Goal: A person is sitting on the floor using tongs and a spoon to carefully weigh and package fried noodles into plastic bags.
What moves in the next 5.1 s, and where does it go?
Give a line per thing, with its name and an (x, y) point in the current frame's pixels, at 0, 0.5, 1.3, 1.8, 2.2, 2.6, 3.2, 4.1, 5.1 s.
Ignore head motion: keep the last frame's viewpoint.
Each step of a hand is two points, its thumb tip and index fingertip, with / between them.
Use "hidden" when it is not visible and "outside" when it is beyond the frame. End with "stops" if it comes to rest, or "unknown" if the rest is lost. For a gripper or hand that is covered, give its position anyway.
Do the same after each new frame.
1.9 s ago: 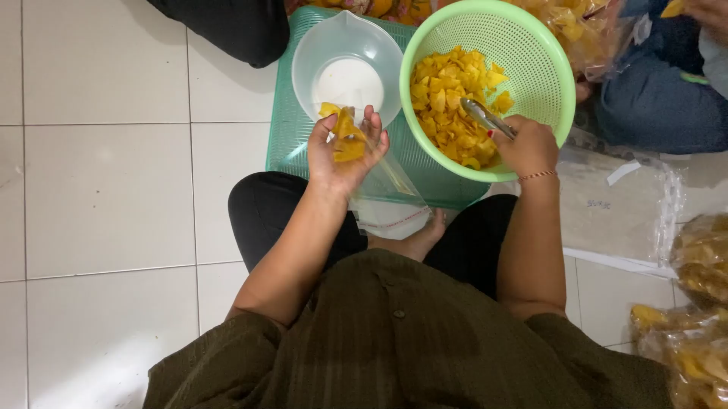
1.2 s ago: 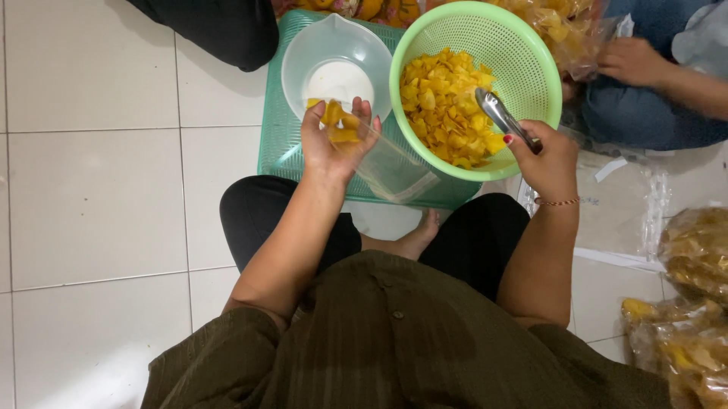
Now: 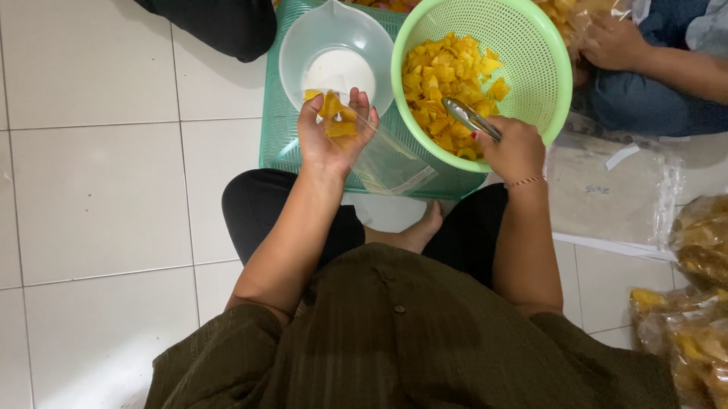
metal tongs: (471, 118) (505, 113) (510, 127) (459, 106) (494, 118) (465, 165) (465, 126) (489, 125) (491, 116)
clear plastic bag of chips: (364, 136) (366, 136) (365, 130) (363, 136) (365, 135) (364, 134) (363, 143) (362, 149) (360, 152)
left hand: (317, 94)/(336, 96) (320, 95)/(339, 97) (321, 95)/(353, 86) (315, 93)/(337, 94) (320, 94)/(343, 94) (325, 99)/(353, 89) (321, 98)/(339, 99) stops
right hand: (479, 135)/(484, 126) (507, 132)/(513, 118) (507, 152)/(527, 118) (468, 121)/(472, 115) (497, 137)/(502, 122) (497, 176)/(505, 138) (472, 146)/(486, 130) (496, 143)/(505, 134) (498, 134)/(503, 124)

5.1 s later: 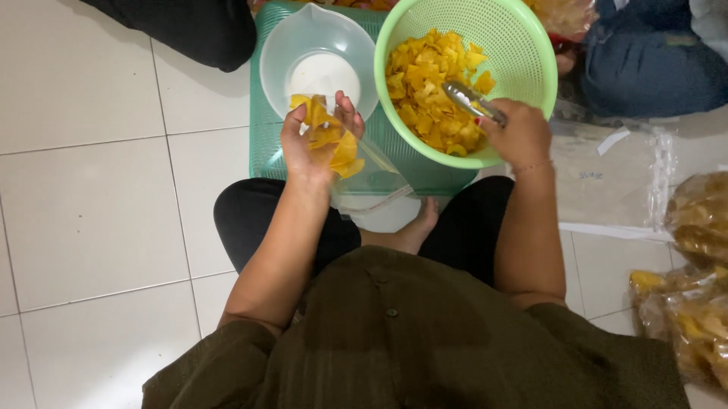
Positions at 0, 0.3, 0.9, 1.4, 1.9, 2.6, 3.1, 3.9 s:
metal tongs: (475, 105) (502, 118) (502, 93) (495, 119) (514, 108) (481, 111) (497, 113) (481, 108)
round yellow chip: hidden hidden (463, 118) (462, 120) (478, 98) (456, 95) (440, 94) (436, 99)
right hand: (484, 123)/(488, 112) (507, 134)/(531, 117) (506, 113)/(516, 102) (512, 123)/(524, 127) (532, 121)/(541, 121) (489, 128)/(499, 118) (506, 128)/(513, 120) (497, 123)/(496, 114)

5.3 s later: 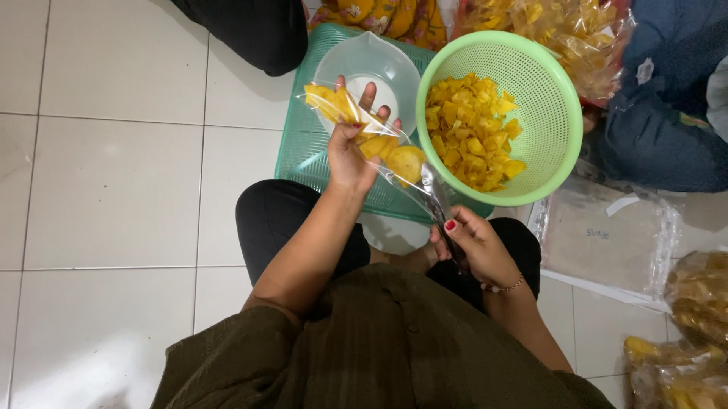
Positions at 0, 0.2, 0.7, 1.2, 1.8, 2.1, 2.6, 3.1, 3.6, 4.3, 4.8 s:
metal tongs: (439, 210) (436, 214) (434, 208) (431, 205) (424, 196) (437, 204) (433, 194) (460, 197) (541, 168) (492, 90) (456, 156)
clear plastic bag of chips: (373, 136) (373, 137) (375, 134) (373, 134) (370, 141) (369, 141) (378, 146) (386, 134) (397, 134) (404, 134) (390, 137)
round yellow chip: (406, 162) (406, 160) (404, 154) (403, 160) (394, 158) (400, 163) (391, 151) (394, 132) (395, 126) hidden hidden
left hand: (358, 129)/(341, 77) (368, 147)/(347, 78) (379, 152)/(352, 94) (378, 159)/(357, 87) (386, 139)/(370, 103) (364, 123)/(356, 94) (373, 129)/(375, 107) (366, 110)/(376, 98) (373, 109)/(387, 100) (359, 107)/(403, 133) (365, 139)/(388, 145)
right hand: (448, 224)/(439, 227) (445, 226)/(430, 221) (439, 214)/(430, 211) (436, 216)/(425, 208) (433, 215)/(422, 207) (448, 223)/(435, 213) (441, 222)/(447, 195) (475, 220)/(472, 198) (551, 200)/(533, 167) (440, 128)/(462, 73) (417, 173)/(442, 141)

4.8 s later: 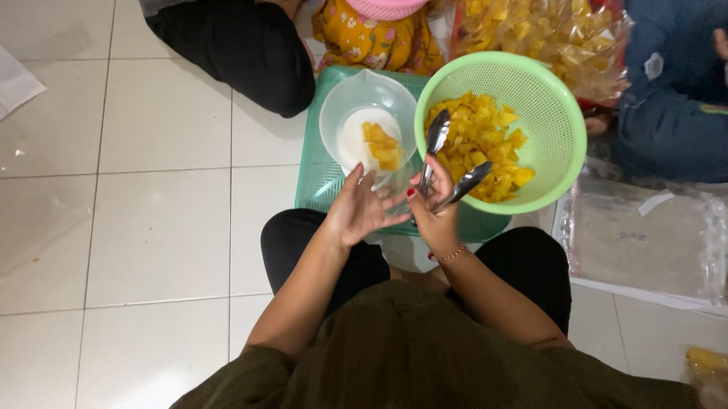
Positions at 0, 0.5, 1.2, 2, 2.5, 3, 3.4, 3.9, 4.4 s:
metal tongs: (447, 168) (472, 193) (507, 158) (498, 138) (498, 143) (529, 162) (514, 169) (514, 169) (522, 163)
left hand: (358, 162)/(384, 164) (355, 212)/(363, 198) (343, 214)/(353, 220) (344, 212)/(352, 217) (345, 212)/(353, 217) (341, 215)/(348, 220) (339, 204)/(344, 201) (383, 221)/(367, 200) (379, 231)/(378, 220)
right hand: (411, 189)/(431, 156) (437, 213)/(456, 182) (504, 185)/(536, 155) (514, 143)/(514, 138) (515, 149)/(513, 144) (543, 182)/(542, 160) (525, 188)/(525, 170) (508, 192)/(544, 168) (525, 181)/(529, 172)

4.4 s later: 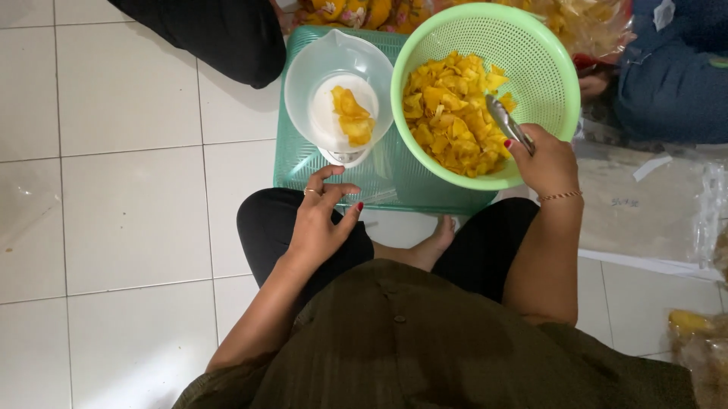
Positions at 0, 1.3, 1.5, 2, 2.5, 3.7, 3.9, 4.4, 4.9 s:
metal tongs: (510, 125) (439, 191) (423, 190) (448, 176) (462, 112) (498, 112) (499, 117) (501, 134) (475, 141)
left hand: (357, 203)/(356, 191) (371, 202)/(354, 162) (381, 200)/(365, 160) (376, 201)/(361, 162) (368, 207)/(352, 165) (365, 207)/(359, 176) stops
right hand: (512, 144)/(517, 134) (460, 203)/(444, 177) (438, 207)/(436, 187) (461, 200)/(467, 168) (463, 130)/(478, 119) (510, 131)/(513, 122) (514, 139)/(514, 126) (508, 149)/(513, 136) (484, 154)/(485, 144)

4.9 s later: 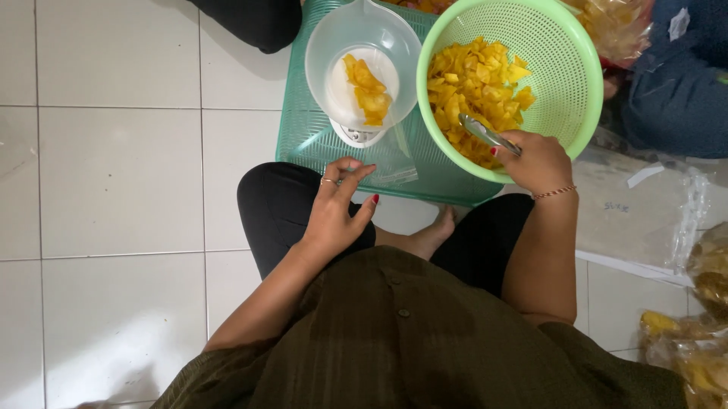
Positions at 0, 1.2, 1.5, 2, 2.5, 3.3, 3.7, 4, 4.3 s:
metal tongs: (489, 135) (429, 182) (454, 181) (485, 181) (570, 183) (699, 18) (637, 123) (552, 144) (538, 184)
clear plastic bag of chips: (373, 103) (373, 103) (373, 103) (375, 49) (500, 199) (618, 23) hidden hidden hidden
left hand: (374, 193)/(374, 164) (367, 194)/(361, 162) (365, 168)/(374, 134) outside/(372, 14) (530, 206)/(537, 193) (414, 135)/(421, 124) (432, 116)/(442, 115) (432, 123)/(441, 122) (427, 136)/(437, 132)
right hand: (498, 150)/(498, 139) (449, 202)/(442, 191) (480, 197)/(466, 219) (512, 208)/(473, 174) (536, 209)/(538, 206) (658, 33)/(647, 55) (606, 131)/(602, 130) (538, 157)/(542, 167) (530, 189)/(549, 194)

